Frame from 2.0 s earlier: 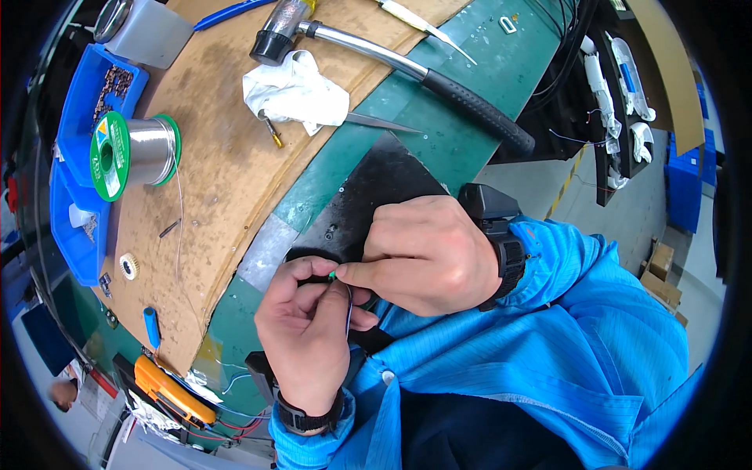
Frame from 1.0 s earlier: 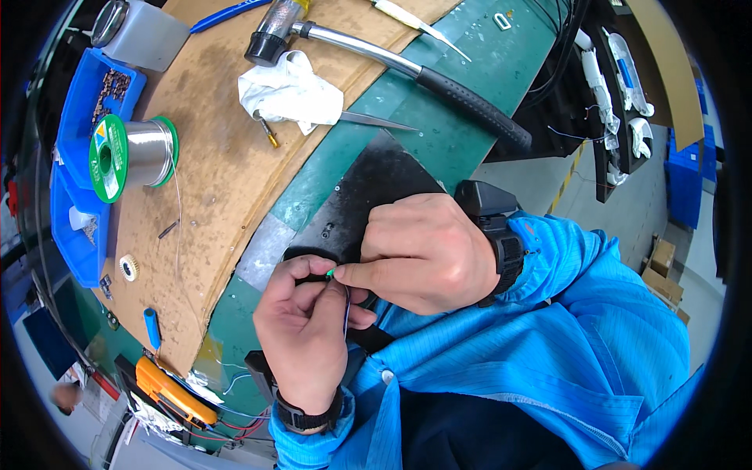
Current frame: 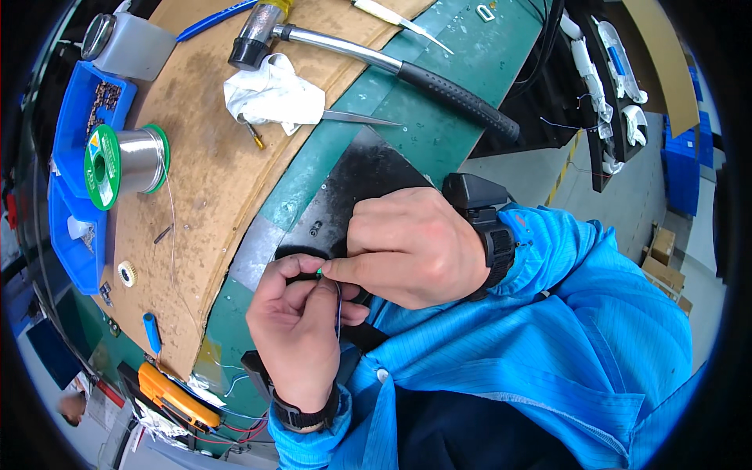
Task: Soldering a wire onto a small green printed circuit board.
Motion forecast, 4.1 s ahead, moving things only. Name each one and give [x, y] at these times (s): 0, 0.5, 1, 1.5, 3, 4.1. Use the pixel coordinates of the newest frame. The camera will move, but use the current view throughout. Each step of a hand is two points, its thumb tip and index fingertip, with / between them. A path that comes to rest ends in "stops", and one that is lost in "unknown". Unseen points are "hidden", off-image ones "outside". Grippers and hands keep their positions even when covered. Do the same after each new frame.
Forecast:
small green circuit board with wires: [321, 273] [321, 271] [322, 271] [321, 272] [318, 220] [302, 220]
right hand: [361, 271]/[335, 265] [357, 276]/[349, 265] [358, 279]/[356, 267] [359, 281]/[352, 267] [345, 233]/[316, 215] outside

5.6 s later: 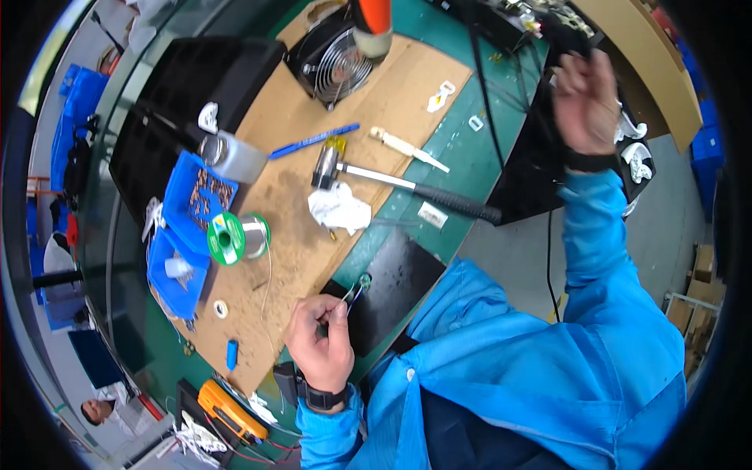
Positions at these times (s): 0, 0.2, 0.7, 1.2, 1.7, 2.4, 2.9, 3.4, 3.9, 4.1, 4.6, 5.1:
black soldering iron with solder feeder: [566, 35] [588, 160] [449, 277] [445, 278] [442, 278] [441, 277] [440, 276] [441, 275] [441, 276] [442, 274] [449, 258] [474, 253]
left hand: [336, 307]/[331, 307] [345, 312]/[342, 311] [356, 305]/[352, 304] [354, 306]/[352, 306] [355, 305]/[352, 306] [352, 306]/[350, 300] stops
right hand: [596, 59]/[583, 53] [639, 174]/[614, 161] [474, 288]/[456, 261] [469, 289]/[449, 270] [467, 288]/[447, 271] [467, 288]/[447, 270] [467, 286]/[447, 268] [467, 286]/[447, 268] [470, 284]/[449, 267] [474, 280]/[452, 264] [484, 259]/[456, 245] [513, 248]/[483, 231]

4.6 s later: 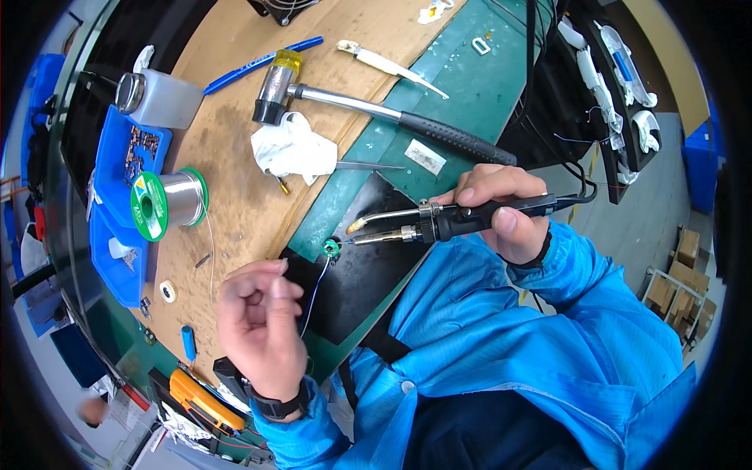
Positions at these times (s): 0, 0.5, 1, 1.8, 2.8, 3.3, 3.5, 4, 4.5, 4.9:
small green circuit board with wires: [331, 247] [331, 247] [331, 247] [260, 270] [368, 393] [467, 373] [380, 422] [321, 356] [292, 327] [287, 335]
black soldering iron with solder feeder: [452, 220] [489, 214] [619, 2] outside outside outside outside outside hidden hidden
left hand: [280, 279]/[278, 280] [282, 272]/[268, 255] [319, 283]/[306, 275] [267, 302]/[261, 297] [350, 387]/[340, 394] [290, 381]/[286, 386] [248, 401]/[239, 409] [294, 454]/[287, 458] [342, 395]/[324, 389] [235, 432]/[221, 435]
right hand: [501, 223]/[461, 200] [542, 210]/[500, 183] [651, 26]/[633, 14] outside [387, 390]/[343, 383] [468, 368]/[446, 330] [407, 398]/[378, 383] [349, 346]/[323, 338] [311, 324]/[288, 324] [311, 328]/[283, 331]

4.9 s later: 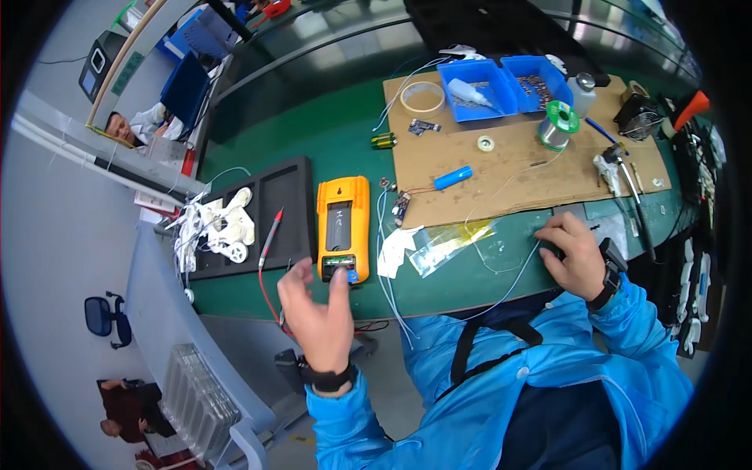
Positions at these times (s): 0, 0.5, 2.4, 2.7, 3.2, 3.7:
small green circuit board with wires: [541, 240] [543, 233] [543, 233] [543, 233] [541, 245] [548, 258]
left hand: [342, 277]/[312, 264] [356, 277]/[311, 255] [418, 195]/[425, 202] [414, 206]/[418, 209] [503, 262]/[497, 238] [531, 273]/[528, 263]
right hand: [549, 252]/[544, 234] [544, 268]/[541, 251] [550, 304]/[558, 303] [548, 282]/[555, 272] [542, 261]/[543, 242] [553, 271]/[559, 249]

